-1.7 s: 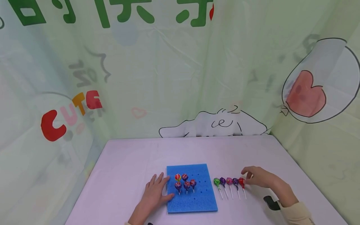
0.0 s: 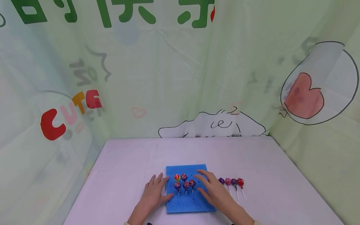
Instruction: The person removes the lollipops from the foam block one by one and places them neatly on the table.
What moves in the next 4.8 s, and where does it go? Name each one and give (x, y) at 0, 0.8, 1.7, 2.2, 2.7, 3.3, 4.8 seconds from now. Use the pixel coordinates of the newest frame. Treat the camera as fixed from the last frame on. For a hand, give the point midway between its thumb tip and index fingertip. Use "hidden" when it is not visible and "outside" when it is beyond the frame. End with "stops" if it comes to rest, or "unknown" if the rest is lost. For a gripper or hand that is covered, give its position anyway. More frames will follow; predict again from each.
purple lollipop: (192, 184) (193, 184) (198, 181) (203, 184) (213, 183) (230, 183) (247, 182)
right hand: (203, 183) (201, 184) (206, 180) (210, 183) (219, 181) (237, 181) (254, 180)

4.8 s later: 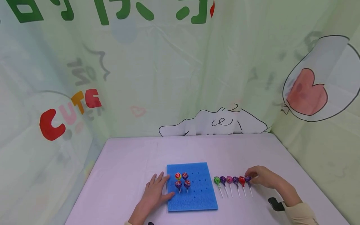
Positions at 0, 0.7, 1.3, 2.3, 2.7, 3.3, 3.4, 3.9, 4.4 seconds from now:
right hand: (256, 179) (252, 175) (239, 173) (210, 172) (203, 174) (194, 175) stops

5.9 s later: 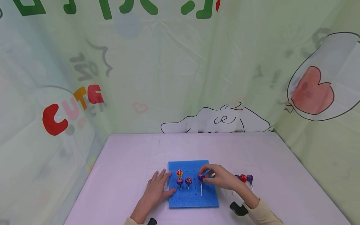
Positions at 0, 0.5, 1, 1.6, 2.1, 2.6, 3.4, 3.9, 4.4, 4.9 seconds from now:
purple lollipop: (201, 179) (211, 179) (223, 180) (238, 182) (256, 180) stops
right hand: (209, 177) (218, 177) (229, 178) (245, 179) (262, 178) (266, 180) (263, 179) (261, 175) (253, 173) (239, 171)

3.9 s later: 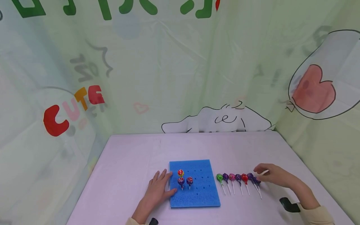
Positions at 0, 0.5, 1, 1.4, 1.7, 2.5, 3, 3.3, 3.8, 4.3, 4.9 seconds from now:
purple lollipop: (190, 181) (190, 181) (190, 181) (190, 181) (190, 181) (189, 181) (193, 178) (202, 175) (220, 176) (238, 177) (267, 181)
right hand: (262, 175) (254, 173) (240, 171) (219, 171) (205, 176) (197, 181) (200, 178) (209, 175) (227, 174) (244, 177) (273, 181)

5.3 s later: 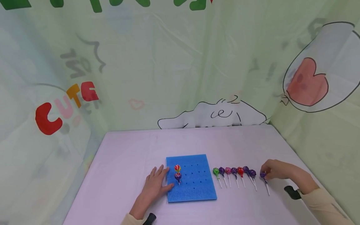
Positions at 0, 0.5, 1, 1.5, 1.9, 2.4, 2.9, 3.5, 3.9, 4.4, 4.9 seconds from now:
right hand: (270, 176) (268, 174) (266, 174) (260, 167) (248, 163) (231, 160) (216, 160) (197, 166) (187, 168) stops

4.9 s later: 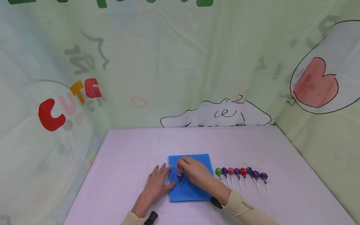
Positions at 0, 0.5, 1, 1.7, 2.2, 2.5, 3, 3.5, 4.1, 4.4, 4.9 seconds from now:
red and yellow lollipop: (180, 167) (181, 163) (186, 166) (188, 173) (196, 171) (197, 172) (203, 173) (211, 172) (223, 172) (228, 172) (241, 173)
right hand: (188, 167) (189, 164) (193, 166) (196, 173) (203, 171) (205, 172) (210, 172) (219, 171) (230, 171) (235, 172) (248, 173)

